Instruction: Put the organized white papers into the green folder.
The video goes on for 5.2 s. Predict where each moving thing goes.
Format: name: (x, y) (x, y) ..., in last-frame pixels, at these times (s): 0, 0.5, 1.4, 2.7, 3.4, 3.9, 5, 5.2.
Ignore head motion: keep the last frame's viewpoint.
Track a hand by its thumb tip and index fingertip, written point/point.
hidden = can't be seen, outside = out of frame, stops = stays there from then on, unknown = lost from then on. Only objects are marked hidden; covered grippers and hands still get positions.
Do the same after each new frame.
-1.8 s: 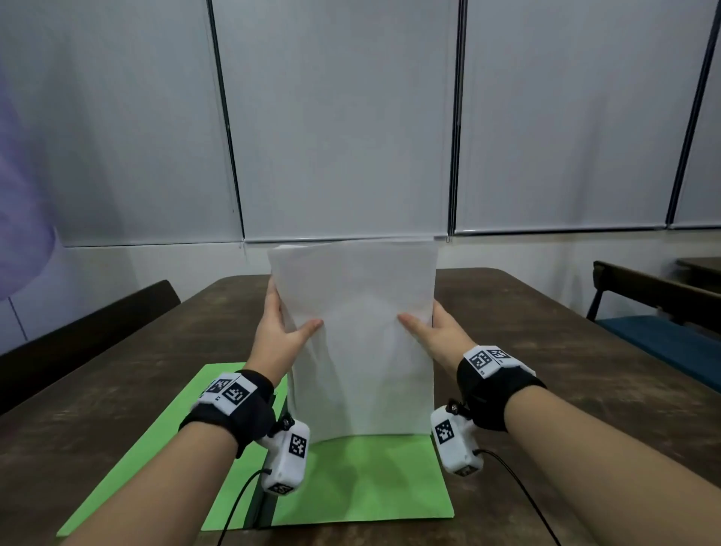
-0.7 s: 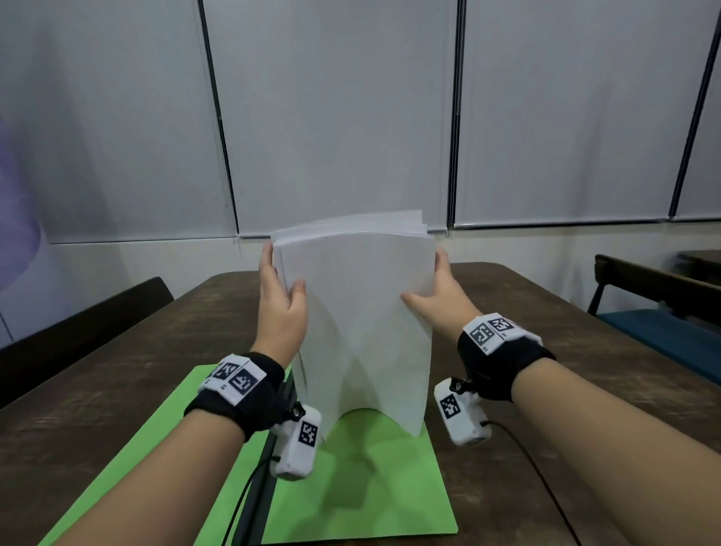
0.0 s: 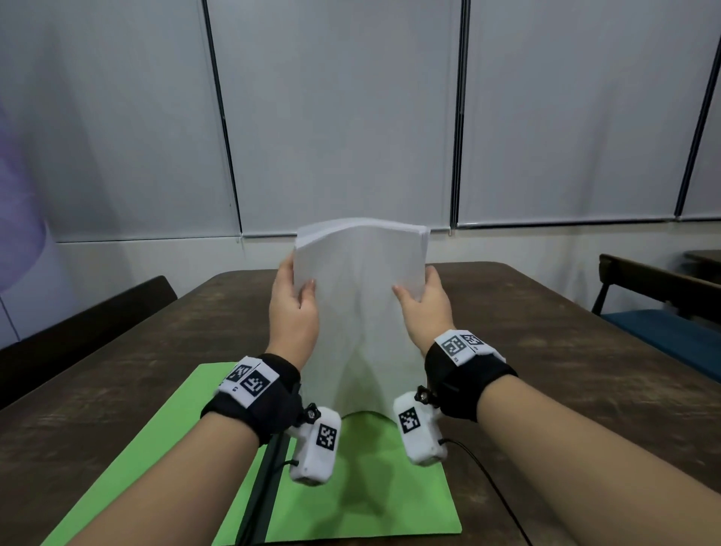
stack of white papers: (362, 322) (361, 323) (369, 324) (365, 327) (367, 323) (373, 315) (362, 308) (355, 355)
left hand: (310, 280)/(302, 255) (317, 321)/(308, 316) (323, 272)/(278, 238) (315, 262)/(289, 248) (328, 315)/(314, 306) (325, 324)/(318, 305) (322, 320)/(316, 308) (314, 350)/(307, 352)
right hand: (397, 285)/(407, 271) (388, 318)/(407, 302) (405, 299)/(427, 270) (403, 281)/(434, 227) (401, 316)/(412, 306) (406, 315)/(417, 300) (402, 316)/(410, 307) (390, 344)/(399, 340)

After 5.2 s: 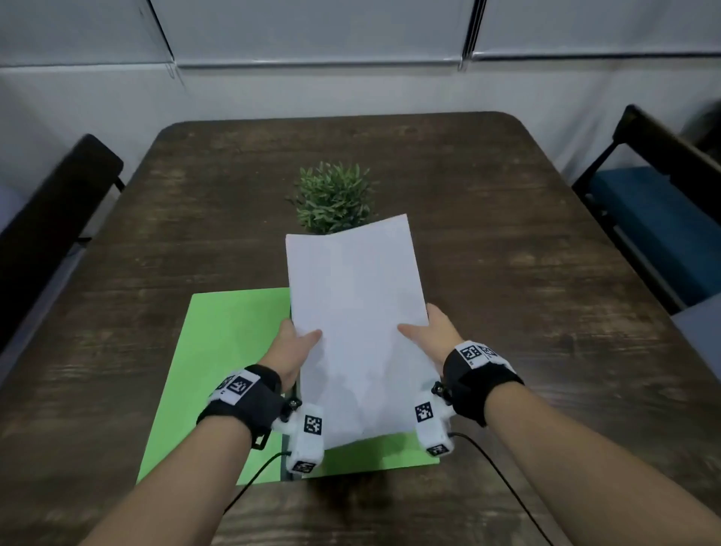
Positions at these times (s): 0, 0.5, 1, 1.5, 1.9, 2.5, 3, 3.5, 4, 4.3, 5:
stack of white papers: (358, 330) (358, 364) (359, 361) (357, 362) (358, 362) (357, 363) (358, 362) (358, 362) (358, 362) (358, 362) hidden
green folder: (282, 377) (282, 377) (282, 377) (282, 377) (282, 377) (282, 377) (282, 377) (282, 377) (282, 377) (282, 377) (359, 361)
left hand: (318, 330)/(309, 324) (320, 362)/(314, 352) (320, 366)/(312, 353) (303, 379)/(304, 357) (302, 380)/(303, 360) (311, 366)/(294, 356) (265, 348)/(264, 347) (189, 399)/(150, 433) (177, 385)/(140, 428) (159, 374)/(116, 403) (364, 361)/(355, 341)
right hand: (394, 327)/(402, 315) (388, 359)/(396, 353) (399, 354)/(404, 345) (402, 355)/(402, 354) (397, 354)/(397, 354) (394, 349)/(404, 344) (411, 343)/(432, 343) (411, 363)/(434, 372) (390, 363)/(412, 371) (395, 359)/(414, 375) (431, 330)/(421, 356)

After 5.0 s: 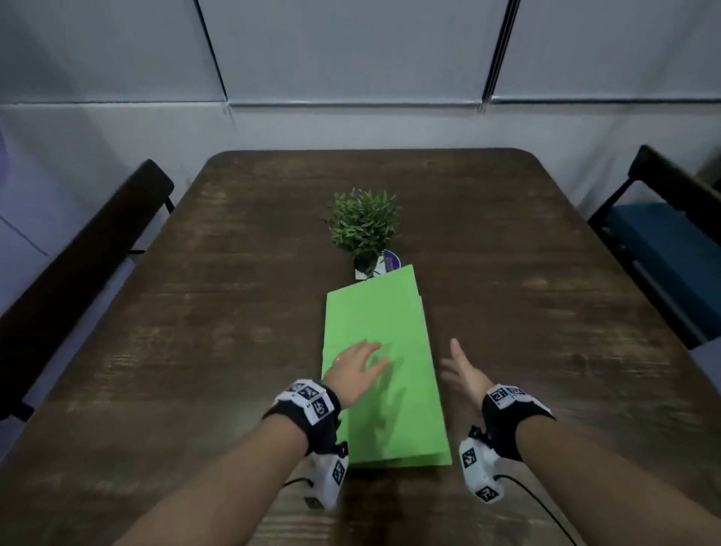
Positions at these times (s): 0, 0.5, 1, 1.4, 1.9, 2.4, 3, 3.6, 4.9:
green folder: (380, 366) (378, 376) (381, 377) (380, 378) (381, 381) (377, 381) (377, 376) (377, 378) (290, 295)
left hand: (387, 359)/(378, 343) (394, 413)/(358, 368) (394, 414)/(362, 369) (380, 409)/(345, 367) (360, 398)/(325, 366) (361, 412)/(320, 372) (359, 414)/(322, 371) (354, 416)/(320, 370) (255, 309)/(227, 291)
right hand: (447, 334)/(438, 362) (434, 357)/(433, 370) (426, 368)/(442, 357) (403, 411)/(423, 361) (403, 408)/(426, 360) (395, 408)/(422, 357) (399, 386)/(436, 364) (398, 384)/(436, 377) (301, 286)/(328, 279)

